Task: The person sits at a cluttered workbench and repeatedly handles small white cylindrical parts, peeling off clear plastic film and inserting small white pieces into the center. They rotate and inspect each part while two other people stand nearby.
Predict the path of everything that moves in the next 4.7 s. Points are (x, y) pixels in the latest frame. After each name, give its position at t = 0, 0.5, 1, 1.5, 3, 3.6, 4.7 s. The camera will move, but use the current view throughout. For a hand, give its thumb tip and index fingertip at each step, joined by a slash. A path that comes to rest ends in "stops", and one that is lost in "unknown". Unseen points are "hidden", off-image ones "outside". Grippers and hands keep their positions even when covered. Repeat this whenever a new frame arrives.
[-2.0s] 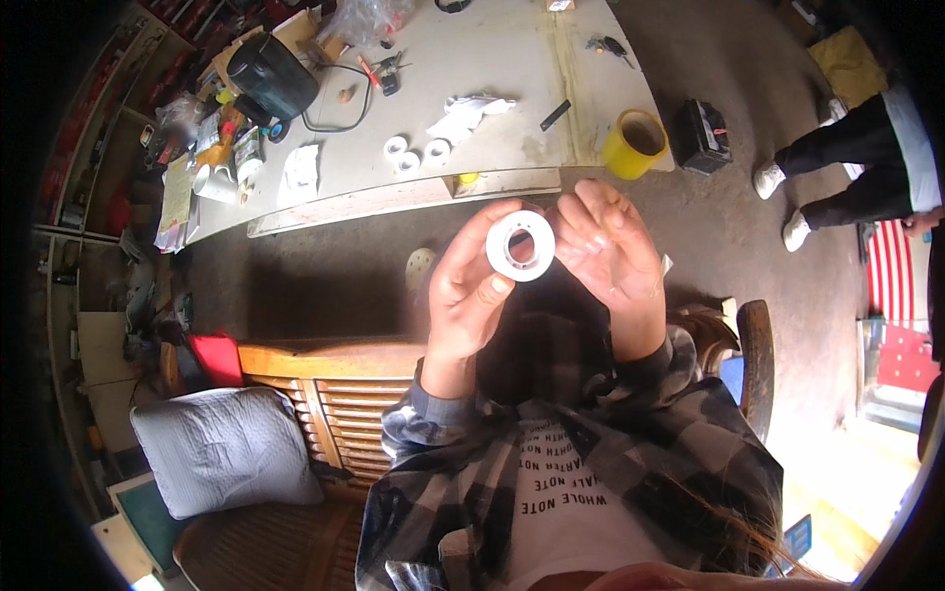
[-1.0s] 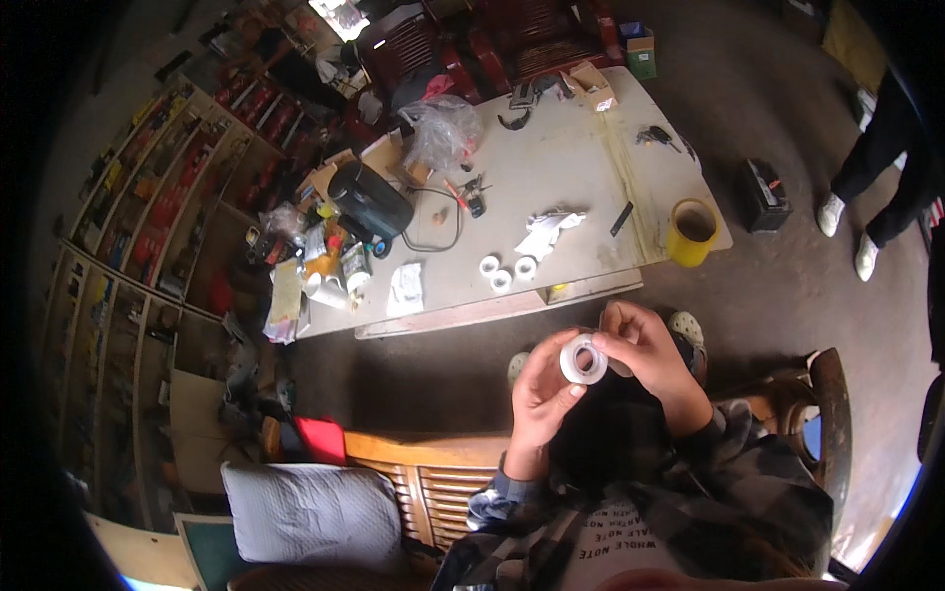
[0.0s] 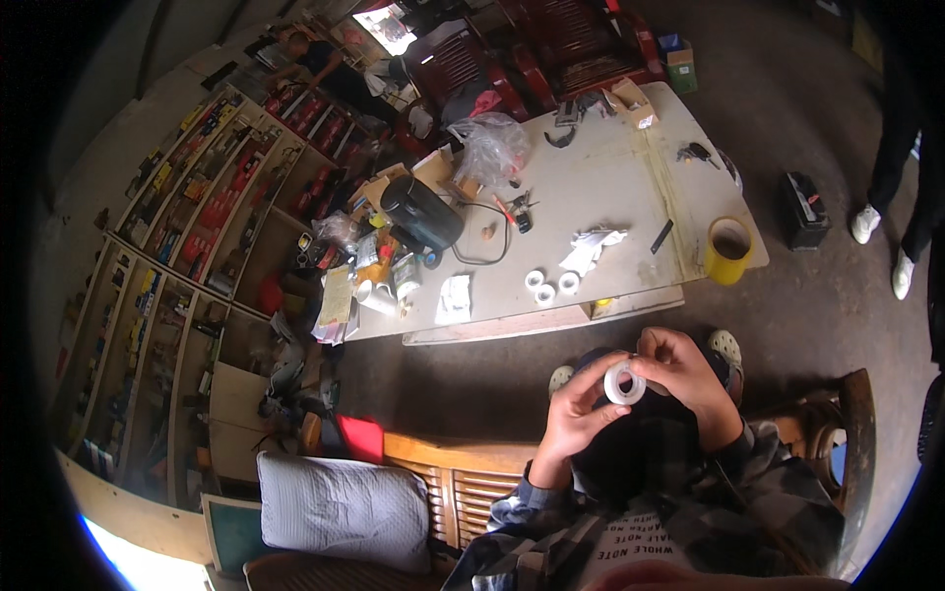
white tape spool: (625, 383) (627, 385) (625, 384) (625, 377) (604, 368) (613, 370) (614, 367)
clear plastic film wrapper: hidden hidden hidden hidden (645, 375) (649, 375) (648, 350)
left hand: (628, 411)/(621, 358) (630, 414)/(622, 359) (630, 411)/(621, 360) (631, 398)/(609, 353) (630, 385)/(585, 355) (634, 396)/(595, 356) (633, 392)/(599, 349)
right hand: (632, 363)/(654, 367) (632, 367)/(653, 370) (631, 365)/(653, 368) (640, 356)/(668, 360) (632, 356)/(656, 359) (633, 356)/(659, 356) (651, 320)/(658, 339)

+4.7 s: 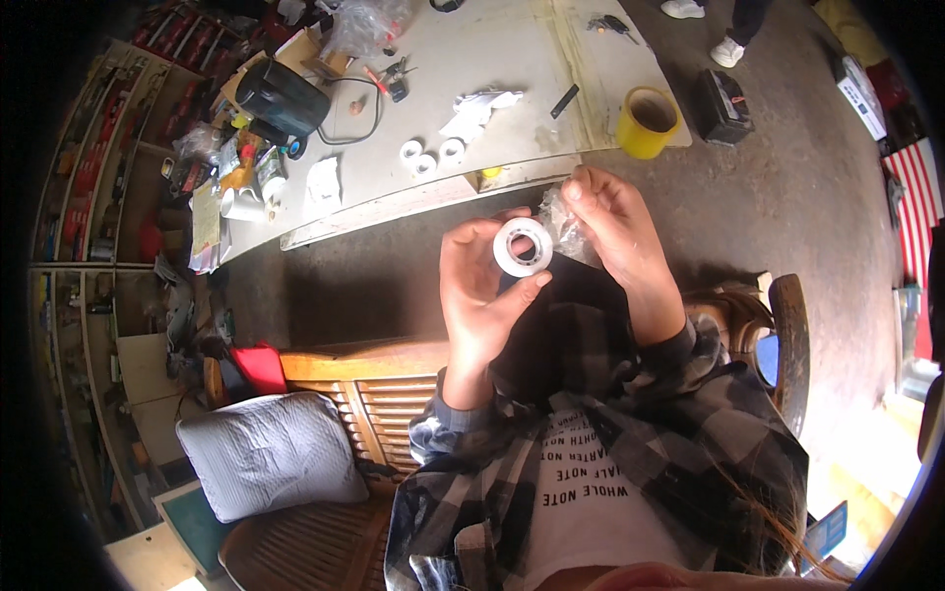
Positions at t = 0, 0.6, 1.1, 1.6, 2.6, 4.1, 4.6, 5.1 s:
white tape spool: (521, 247) (530, 251) (528, 248) (535, 251) (541, 258) (514, 239) (520, 241) (523, 241)
clear plastic film wrapper: (565, 225) (549, 224) (568, 212) (559, 219) (564, 219) (572, 240) (574, 216) (568, 198)
left hand: (549, 278)/(500, 223) (543, 289)/(509, 224) (536, 282)/(516, 219) (523, 272)/(530, 216) (508, 272)/(552, 238) (542, 256)/(494, 221) (548, 264)/(501, 222) (547, 261)/(501, 219)
right hand: (569, 186)/(577, 211) (538, 220)/(554, 217) (552, 203)/(573, 198) (550, 212)/(572, 196) (547, 223)/(573, 208) (555, 236)/(576, 223) (552, 224)/(571, 215) (561, 206)/(571, 210)

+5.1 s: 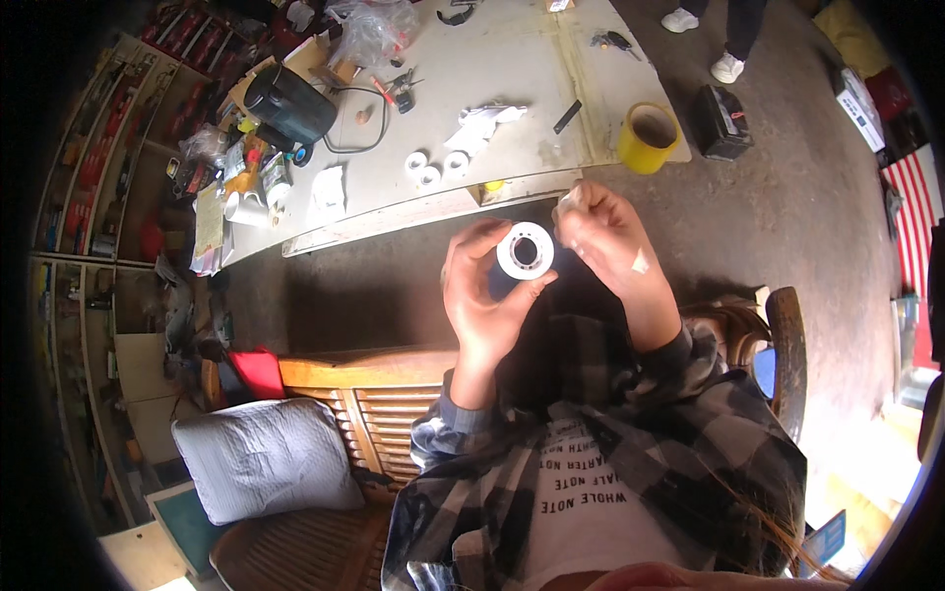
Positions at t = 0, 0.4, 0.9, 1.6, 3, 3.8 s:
white tape spool: (526, 251) (504, 247) (521, 268) (553, 256) (474, 264) (493, 270)
clear plastic film wrapper: (570, 210) (558, 219) (545, 222) hidden (597, 199) (568, 155)
left hand: (548, 271)/(505, 229) (534, 269)/(483, 227) (540, 310)/(515, 234) (571, 294)/(550, 218) (493, 279)/(463, 245) (506, 281)/(487, 254)
right hand: (563, 218)/(572, 222) (584, 198)/(568, 207) (563, 236)/(567, 217) (581, 209)/(588, 198) (606, 191)/(607, 198) (562, 163)/(578, 138)

